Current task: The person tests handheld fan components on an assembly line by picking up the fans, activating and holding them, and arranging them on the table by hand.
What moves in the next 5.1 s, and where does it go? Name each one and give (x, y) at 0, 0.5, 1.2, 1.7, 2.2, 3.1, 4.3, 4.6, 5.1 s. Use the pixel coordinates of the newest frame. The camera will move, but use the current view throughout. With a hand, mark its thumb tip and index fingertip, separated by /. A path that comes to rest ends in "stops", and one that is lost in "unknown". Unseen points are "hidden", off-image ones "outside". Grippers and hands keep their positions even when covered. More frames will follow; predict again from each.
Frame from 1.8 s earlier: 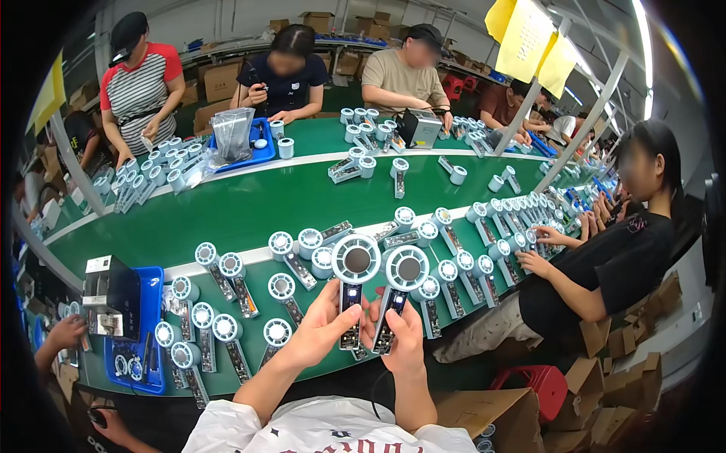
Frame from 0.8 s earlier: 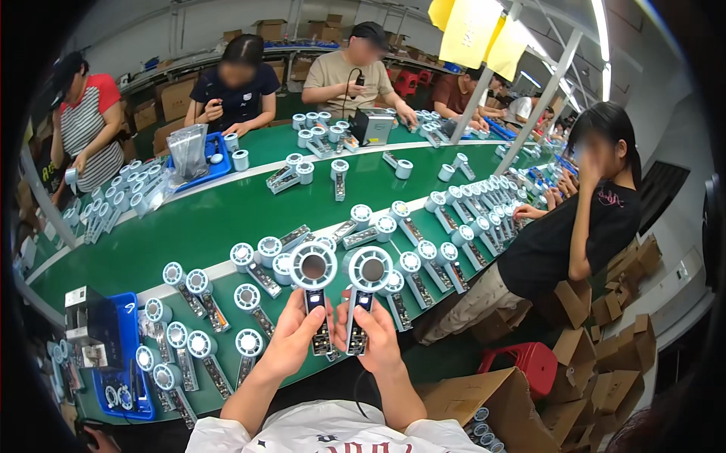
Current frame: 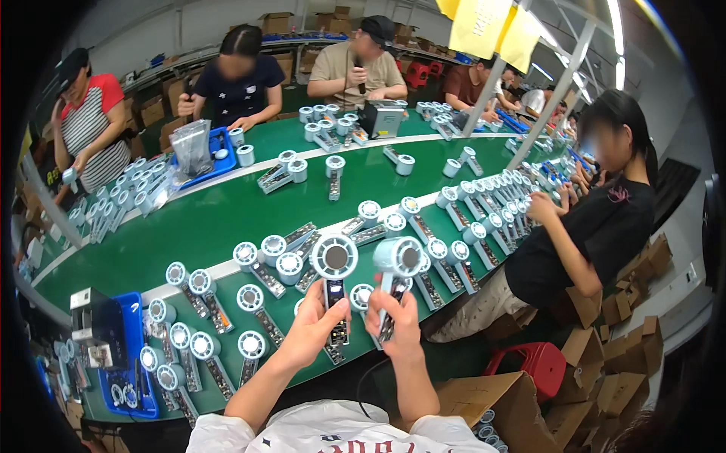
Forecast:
light blue handheld fan: (335, 277) (347, 253) (444, 235) (479, 252) (473, 227) hidden hidden hidden hidden
light blue handheld fan: (396, 277) (440, 204) (434, 208) stops
light blue handheld fan: (335, 173) (335, 173) (335, 173) (335, 173) (290, 163) (302, 156) (338, 245) stops
light blue handheld fan: (400, 162) (400, 162) (400, 162) (400, 162) (400, 162) (360, 155) (451, 282) (393, 280) (384, 264)
left hand: (343, 303)/(345, 285) (352, 281)/(349, 269) (435, 286)/(444, 254) (279, 210)/(278, 209) (301, 198)/(289, 193) (276, 203)/(271, 191) (340, 266)/(344, 249) (341, 271)/(347, 251) (340, 277)/(350, 254)
right hand: (381, 297)/(376, 281) (437, 205)/(441, 203) (444, 258)/(437, 249) (482, 260)/(476, 253) (439, 216)/(442, 209) (349, 171)/(355, 169) (384, 287)/(382, 253) (380, 288)/(377, 255) (372, 289)/(369, 261)

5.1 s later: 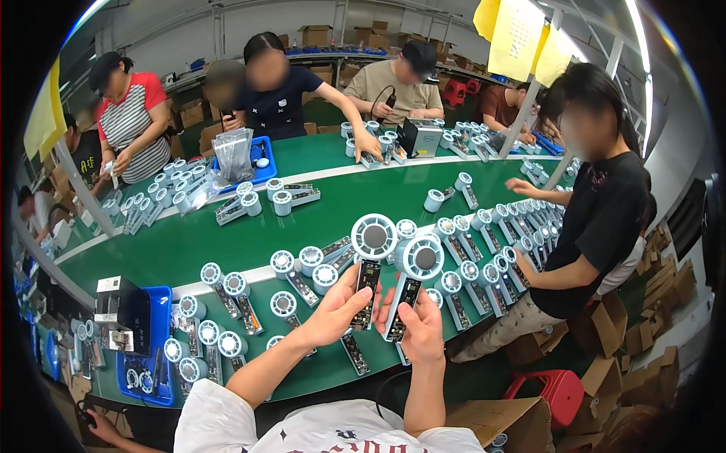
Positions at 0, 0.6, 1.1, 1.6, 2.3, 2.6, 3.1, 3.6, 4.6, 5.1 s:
light blue handheld fan: (370, 258) (373, 263) (365, 262) (367, 263) (372, 267) (371, 269) (370, 271) (367, 274) (374, 274) (378, 275)
light blue handheld fan: (412, 279) (413, 280) (411, 281) (411, 282) (411, 284) (411, 285) (411, 286) (411, 288) (428, 287) (435, 287)
left hand: (370, 292)/(382, 271) (370, 295)/(373, 263) (366, 294)/(366, 258) (366, 295)/(369, 261) (370, 300)/(375, 264) (372, 303)/(379, 268) (367, 296)/(373, 269) (369, 297)/(378, 287) stops

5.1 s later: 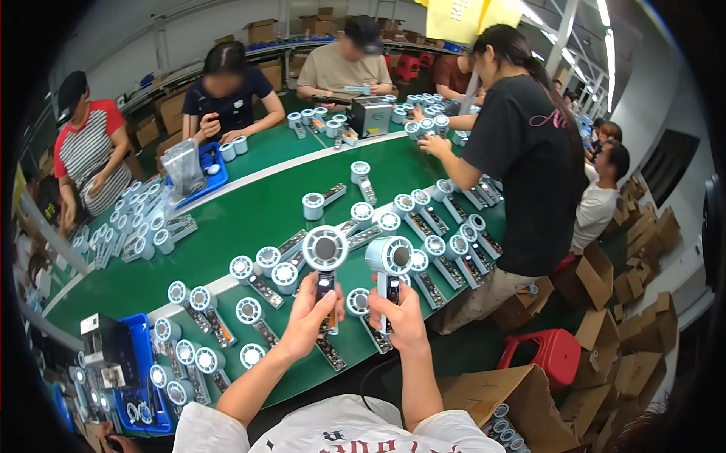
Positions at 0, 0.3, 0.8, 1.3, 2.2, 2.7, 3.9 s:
light blue handheld fan: (326, 271) (310, 267) (314, 250) (323, 247) (508, 198) (519, 203) hidden
light blue handheld fan: (390, 274) (451, 236) (487, 210) (484, 219) hidden hidden hidden
light blue handheld fan: (320, 203) (320, 203) (320, 203) (320, 203) (320, 203) (288, 212) (262, 184)
light blue handheld fan: (362, 179) (362, 179) (362, 179) (362, 179) (362, 179) (362, 179) (337, 191)
left hand: (333, 294)/(334, 281) (330, 300)/(323, 277) (324, 283)/(326, 263) (331, 278)/(331, 264) (338, 253)/(338, 242) (316, 213)/(300, 212) (271, 219)/(280, 202)
right hand: (380, 294)/(374, 284) (446, 256)/(447, 249) (493, 225)/(494, 219) (488, 216)/(489, 211) (503, 209)/(507, 199) (472, 206)/(473, 207) (338, 224)/(329, 210)

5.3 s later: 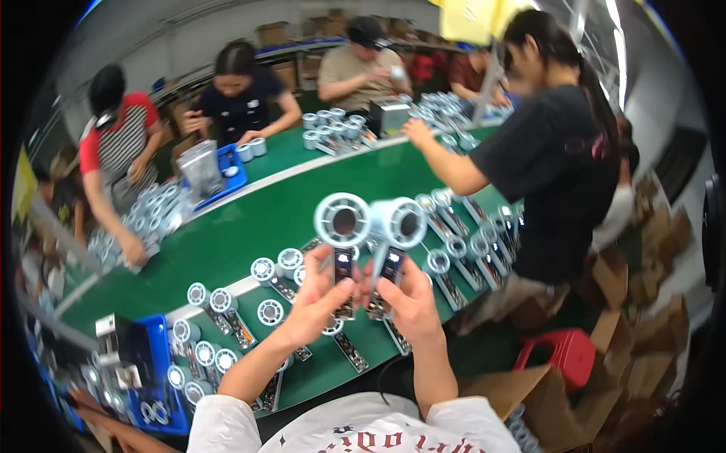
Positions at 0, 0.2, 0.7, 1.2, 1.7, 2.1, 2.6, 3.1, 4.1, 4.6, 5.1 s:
light blue handheld fan: (344, 243) (324, 243) (334, 250) (373, 270) (365, 271) (355, 272) (354, 273) (353, 273) (357, 273) (364, 264) (431, 192)
light blue handheld fan: (394, 246) (404, 252) (449, 286) (434, 279) (417, 276) (407, 276) (406, 276) (406, 276) (406, 274) (408, 276) (457, 204)
left hand: (353, 285)/(343, 245) (328, 281)/(320, 246) (339, 293)/(331, 258) (365, 305)/(352, 265) (364, 306)/(351, 267) (357, 305)/(346, 268) (352, 296)/(347, 269) (351, 293)/(347, 273) (357, 293)/(351, 273) (358, 282)/(355, 263) (374, 243)/(365, 225)
right hand: (380, 283)/(375, 259) (368, 288)/(369, 249) (396, 310)/(402, 265) (395, 313)/(397, 283) (390, 308)/(389, 285) (384, 308)/(381, 287) (390, 303)/(384, 285) (395, 297)/(385, 286) (396, 295)/(388, 281) (378, 304)/(388, 279) (446, 218)/(446, 203)

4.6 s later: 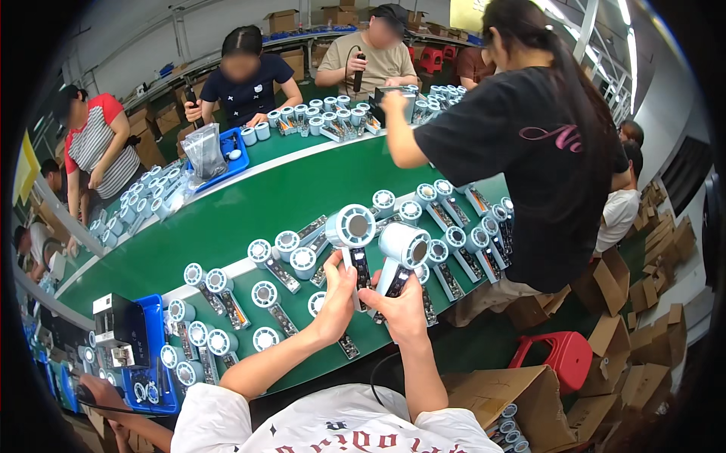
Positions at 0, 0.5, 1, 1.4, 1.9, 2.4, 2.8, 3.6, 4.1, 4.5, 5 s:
light blue handheld fan: (354, 248) (427, 178) (476, 171) (476, 175) (476, 175) (476, 175) (476, 175) (476, 175) (476, 175) hidden hidden
light blue handheld fan: (399, 262) (455, 195) (492, 177) (499, 185) (485, 179) (485, 179) (485, 179) (485, 179) hidden hidden hidden
light blue handheld fan: (297, 239) (297, 239) (297, 239) (297, 239) (297, 239) (294, 235) (326, 212) (423, 257) (391, 259) (361, 280) (352, 286)
light blue handheld fan: (311, 256) (311, 256) (311, 256) (311, 256) (311, 256) (311, 256) (311, 256) (300, 244) (239, 248) (282, 294) (288, 294)
left hand: (349, 267)/(349, 248) (369, 229)/(361, 211) (318, 279)/(319, 265) (338, 243)/(337, 236) (289, 235)/(288, 233) (283, 244)/(288, 231) (293, 206)/(309, 181) (291, 231)/(301, 224) (268, 266)/(268, 248) (306, 320)/(307, 292) (311, 321)/(313, 291)
right hand: (369, 291)/(380, 266) (445, 209)/(445, 194) (495, 184)/(499, 175) (495, 195)/(501, 188) (424, 199)/(427, 195) (340, 253)/(337, 248) (341, 229)/(338, 217) (402, 286)/(402, 271) (374, 293)/(371, 259) (348, 316)/(341, 282) (343, 319)/(333, 290)

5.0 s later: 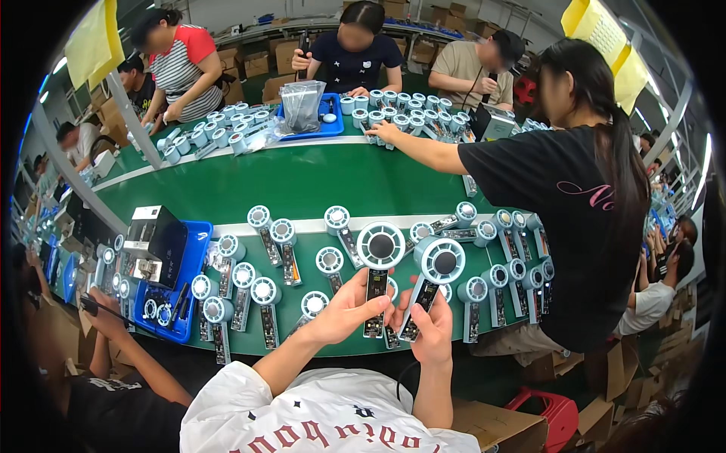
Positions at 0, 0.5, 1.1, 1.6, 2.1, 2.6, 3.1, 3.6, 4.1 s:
light blue handheld fan: (431, 280) (424, 281) (416, 282) stops
right hand: (414, 308)/(413, 278) (406, 308)/(407, 279) (399, 310)/(401, 280) stops

